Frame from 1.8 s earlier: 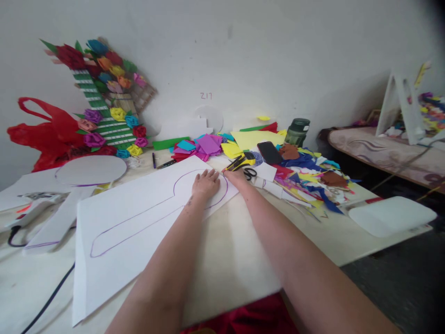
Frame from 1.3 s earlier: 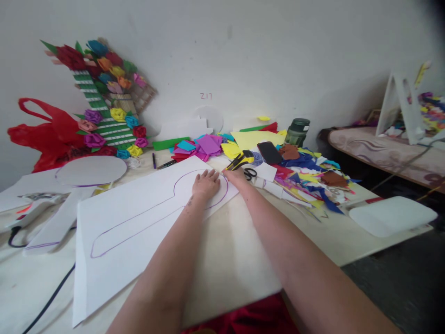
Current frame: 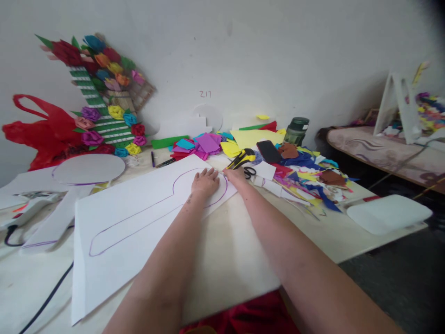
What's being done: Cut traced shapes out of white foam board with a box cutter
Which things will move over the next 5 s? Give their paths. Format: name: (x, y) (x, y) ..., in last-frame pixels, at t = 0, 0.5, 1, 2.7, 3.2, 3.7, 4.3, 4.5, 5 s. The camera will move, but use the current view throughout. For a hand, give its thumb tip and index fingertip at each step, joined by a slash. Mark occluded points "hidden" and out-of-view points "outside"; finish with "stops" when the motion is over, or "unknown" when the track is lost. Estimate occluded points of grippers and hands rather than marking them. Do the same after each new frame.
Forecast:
white foam board with purple outline: (148, 226) (148, 226) (148, 226) (149, 227) (150, 219) (153, 222) (163, 228) (158, 227) (159, 225)
yellow and black box cutter: (235, 161) (235, 161) (236, 161) (234, 161) (231, 161) (225, 155) (209, 145) (208, 151) (217, 154)
left hand: (218, 179)/(218, 172) (218, 178)/(218, 172) (218, 178)/(218, 172) (218, 178)/(217, 172) (186, 169)/(177, 161) (170, 172)/(151, 168) (159, 179)/(136, 180) (179, 171)/(167, 161) (205, 175)/(200, 168)
right hand: (225, 171)/(224, 172) (224, 171)/(224, 171) (225, 171)/(224, 172) (225, 172)/(225, 173) (224, 172)/(226, 172) (221, 171)/(222, 169) (202, 158)/(204, 157) (202, 162)/(203, 161) (209, 165)/(210, 166)

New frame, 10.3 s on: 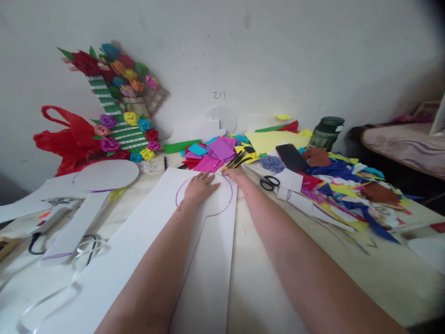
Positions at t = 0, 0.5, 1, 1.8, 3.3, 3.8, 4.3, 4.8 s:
white foam board with purple outline: (169, 238) (169, 237) (168, 237) (168, 238) (178, 246) stops

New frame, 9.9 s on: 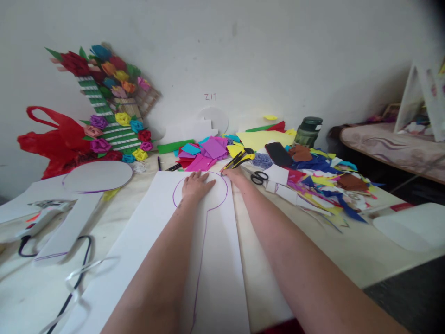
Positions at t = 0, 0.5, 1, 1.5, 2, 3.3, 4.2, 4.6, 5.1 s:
white foam board with purple outline: (174, 239) (174, 240) (174, 240) (174, 240) (175, 240) (183, 239) stops

